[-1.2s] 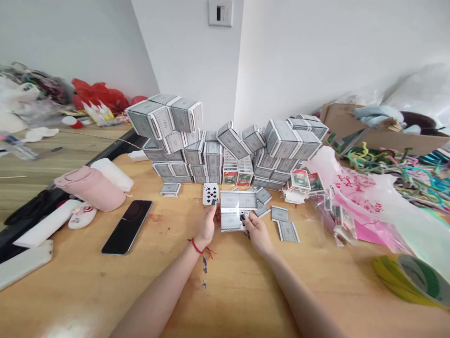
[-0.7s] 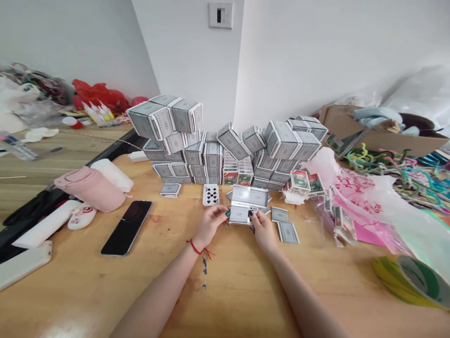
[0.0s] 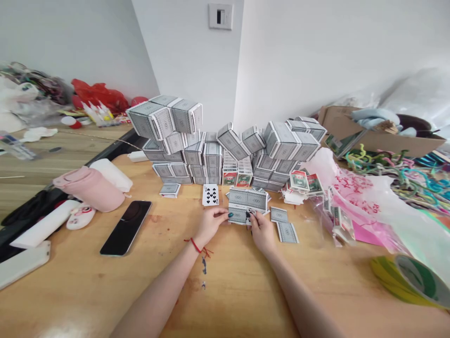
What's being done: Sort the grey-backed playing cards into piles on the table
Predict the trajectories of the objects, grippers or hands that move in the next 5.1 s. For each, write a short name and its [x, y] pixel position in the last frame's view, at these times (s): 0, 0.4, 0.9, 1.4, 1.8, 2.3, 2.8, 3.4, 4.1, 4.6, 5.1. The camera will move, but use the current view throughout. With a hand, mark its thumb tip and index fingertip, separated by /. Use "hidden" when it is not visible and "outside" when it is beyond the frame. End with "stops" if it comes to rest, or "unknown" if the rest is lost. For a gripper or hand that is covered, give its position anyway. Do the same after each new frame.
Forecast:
interlocked grey-backed card assembly: [245, 205] [244, 205] [240, 203] [238, 202] [239, 200] [236, 199] [235, 205] [232, 209] [225, 206] [216, 200] [215, 199]
left hand: [232, 215]/[230, 214] [232, 214]/[231, 217] [236, 220]/[226, 212] [234, 217]/[233, 221] [238, 218]/[237, 210] [232, 213]/[232, 205] [240, 220]/[231, 205] [237, 219]/[235, 208] [225, 209]/[230, 212] [211, 203]/[215, 202] [211, 200]/[216, 200]
right hand: [251, 215]/[251, 226] [249, 216]/[248, 227] [244, 217]/[246, 220] [243, 221]/[237, 220] [237, 228]/[242, 205] [244, 220]/[237, 218] [238, 223]/[238, 225] [234, 226]/[234, 230] [230, 224]/[230, 230] [222, 202]/[222, 200] [221, 196]/[222, 198]

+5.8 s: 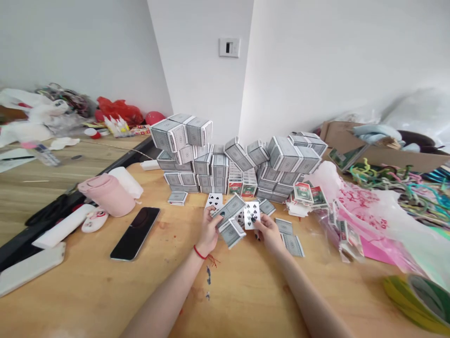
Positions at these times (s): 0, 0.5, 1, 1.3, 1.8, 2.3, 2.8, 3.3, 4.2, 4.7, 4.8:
interlocked grey-backed card assembly: [230, 218] [216, 205] [220, 205] [222, 204] [229, 208] [222, 216] [223, 218] [226, 218] stops
ten of spades card: [252, 215] [246, 225] [236, 231] [235, 232] [235, 236] [231, 241] [232, 240] [235, 238] stops
left hand: [222, 216]/[217, 210] [213, 209]/[213, 204] unknown
right hand: [254, 220]/[255, 222] [250, 228]/[249, 223] [238, 235]/[235, 229] [237, 236]/[234, 231] [236, 236]/[234, 231] [232, 240]/[232, 243] [232, 241]/[231, 239] [237, 235]/[234, 234] [238, 232]/[237, 235] [235, 237]/[235, 236] [235, 237]/[234, 239]

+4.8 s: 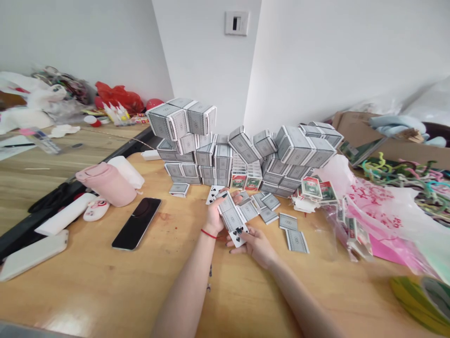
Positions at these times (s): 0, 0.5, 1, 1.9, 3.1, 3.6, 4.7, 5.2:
interlocked grey-backed card assembly: [231, 213] [232, 217] [231, 218] [230, 216] [235, 221] [237, 221] [247, 225] [239, 223]
ten of spades card: [238, 235] [240, 235] [239, 235] [240, 235] [255, 221] [257, 222] [265, 217] [263, 216]
left hand: [226, 197]/[230, 192] [223, 193]/[226, 195] [222, 193]/[225, 195] [219, 193]/[224, 196] [230, 198]/[237, 191] [234, 202]/[237, 191] [243, 217]/[241, 205] [232, 215]/[231, 204]
right hand: [238, 232]/[237, 233] [239, 229]/[239, 238] [239, 230]/[239, 236] [240, 229]/[240, 235] [258, 229]/[250, 211] [254, 222]/[255, 217] [263, 218]/[264, 224] [268, 217]/[269, 222]

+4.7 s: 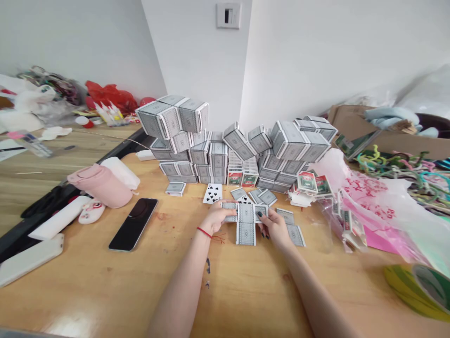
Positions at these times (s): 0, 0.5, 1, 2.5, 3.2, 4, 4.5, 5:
left hand: [239, 214]/[237, 202] [229, 212]/[228, 201] [229, 211]/[226, 201] [235, 214]/[230, 203] stops
right hand: [259, 214]/[261, 220] [264, 213]/[266, 218] [263, 212]/[264, 218] [254, 215]/[257, 222] [255, 214]/[255, 220] [255, 214]/[255, 220] [254, 216]/[252, 217] [252, 218]/[256, 224]

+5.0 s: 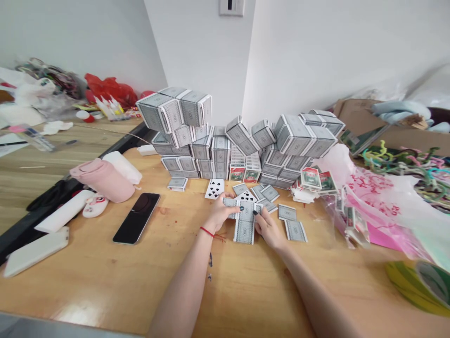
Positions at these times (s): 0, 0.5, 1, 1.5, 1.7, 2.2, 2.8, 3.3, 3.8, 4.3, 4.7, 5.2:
interlocked grey-backed card assembly: [244, 221] [244, 221] [247, 219] [244, 200] [244, 197] [246, 202] [247, 201] [251, 197] [257, 194] [259, 192] [259, 190] [251, 205]
ten of spades card: [258, 210] [258, 209] [260, 206] [248, 219] [248, 218] [244, 220] [244, 221] hidden hidden hidden hidden hidden
left hand: [240, 210]/[235, 199] [240, 210]/[234, 200] [240, 203]/[236, 197] [238, 200]/[243, 200] [243, 206]/[246, 203] [241, 205]/[242, 204] [245, 207]/[245, 203] [245, 206]/[247, 202] [256, 218]/[254, 200] [252, 207]/[253, 208] [245, 200]/[246, 206] [237, 202]/[237, 203]
right hand: [255, 213]/[258, 219] [254, 214]/[257, 220] [257, 211]/[257, 215] [258, 220]/[251, 212] [254, 219]/[254, 211] [253, 222]/[254, 213] [252, 221]/[247, 219] [253, 216]/[253, 217] [256, 210]/[258, 213] [258, 208]/[257, 210] [250, 213]/[249, 206] [281, 205]/[274, 199]

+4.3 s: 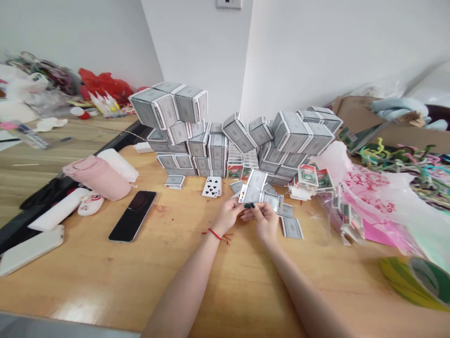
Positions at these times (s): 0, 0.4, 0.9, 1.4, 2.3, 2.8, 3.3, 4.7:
interlocked grey-backed card assembly: [256, 190] [256, 188] [247, 203] [245, 212] [250, 207] [252, 207] [239, 209] [217, 193]
left hand: [249, 205]/[249, 206] [242, 198]/[242, 204] [234, 200]/[234, 201] [235, 199]/[231, 206] [239, 201]/[236, 209] [241, 202]/[238, 214] [227, 199]/[228, 203] [212, 200]/[205, 193]
right hand: [254, 205]/[254, 208] [246, 210]/[246, 204] [278, 203]/[270, 197] [265, 205]/[255, 210] [269, 204]/[260, 208] [270, 203]/[262, 209] [263, 205]/[252, 211] [257, 202]/[256, 203]

